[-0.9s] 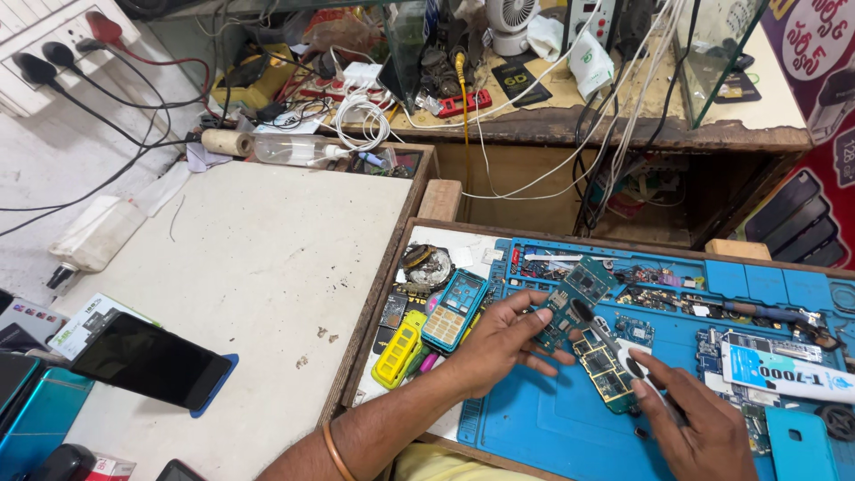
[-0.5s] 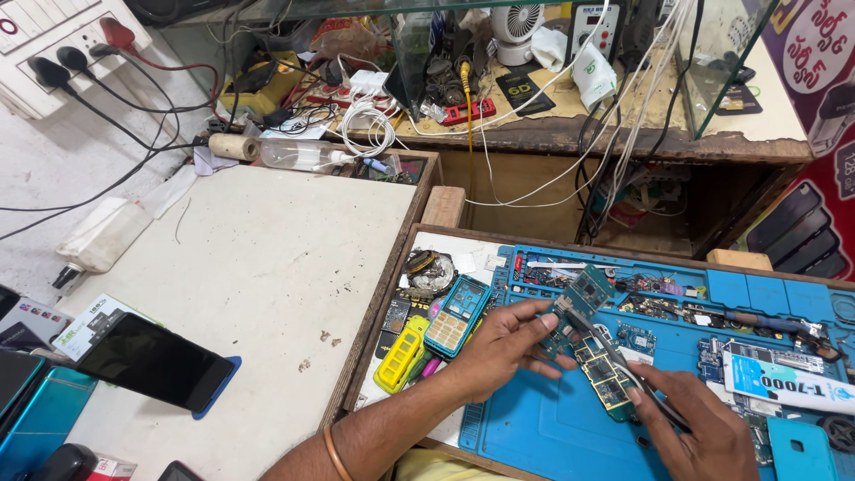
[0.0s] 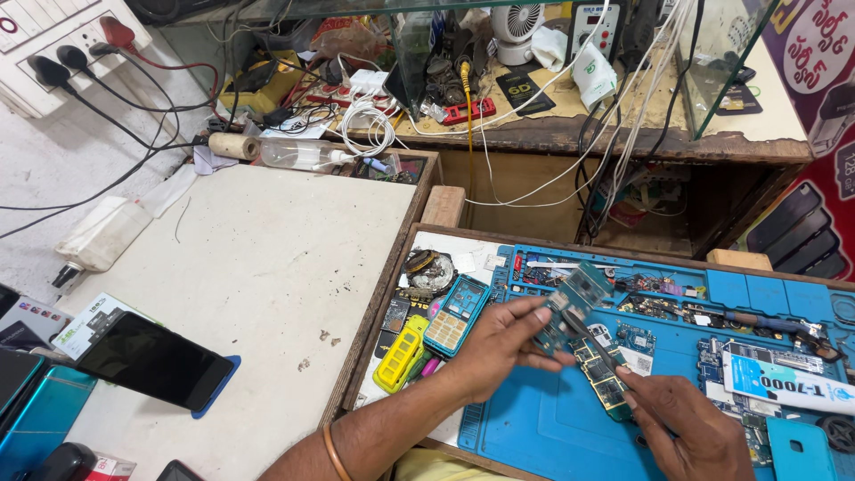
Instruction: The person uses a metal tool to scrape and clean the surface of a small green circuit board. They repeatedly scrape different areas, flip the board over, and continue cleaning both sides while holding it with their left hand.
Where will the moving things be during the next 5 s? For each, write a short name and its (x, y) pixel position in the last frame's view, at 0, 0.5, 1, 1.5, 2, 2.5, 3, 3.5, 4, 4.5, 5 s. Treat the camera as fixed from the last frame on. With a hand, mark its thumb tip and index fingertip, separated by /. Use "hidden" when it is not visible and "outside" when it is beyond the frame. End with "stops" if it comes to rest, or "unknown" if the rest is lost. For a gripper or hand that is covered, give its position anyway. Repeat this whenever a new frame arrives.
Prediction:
small green circuit board: (572, 309) (569, 306) (567, 310) (580, 327) (577, 327) (557, 319) (544, 333) (547, 344) (548, 350) (547, 342) (550, 350)
dark slim brush tool: (608, 361) (620, 353) (618, 354) (654, 347) (639, 355) (624, 358) (614, 360) (597, 374) (588, 383) stops
left hand: (544, 314)/(566, 308) (542, 310)/(563, 308) (542, 311)/(562, 312) (552, 324)/(574, 325) (550, 324)/(571, 322) (533, 307)/(547, 316) (531, 306)/(544, 324) (493, 338)/(582, 317) (508, 382)/(574, 288) (537, 404)/(553, 269) (535, 408)/(551, 273)
right hand: (628, 404)/(624, 368) (636, 398)/(632, 365) (634, 402)/(628, 367) (659, 388)/(659, 359) (647, 399)/(645, 364) (639, 404)/(637, 370) (631, 405)/(628, 375) (614, 416)/(616, 386) (604, 419)/(605, 393) stops

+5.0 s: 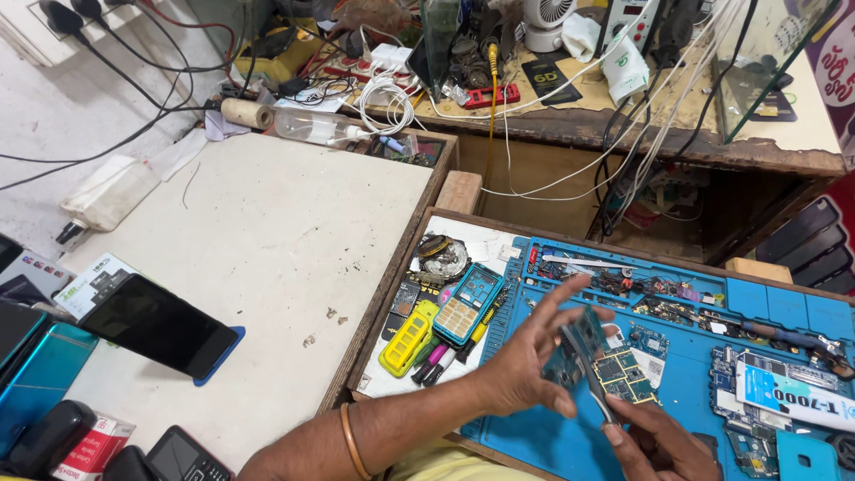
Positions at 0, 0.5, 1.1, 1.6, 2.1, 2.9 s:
small green circuit board: (574, 349) (558, 324) (542, 309) (543, 308) (573, 354) (512, 282)
left hand: (560, 407)/(578, 271) (537, 381)/(558, 252) (527, 371)/(543, 242) (525, 365)/(544, 238) (555, 407)/(580, 280) (466, 290)/(517, 224)

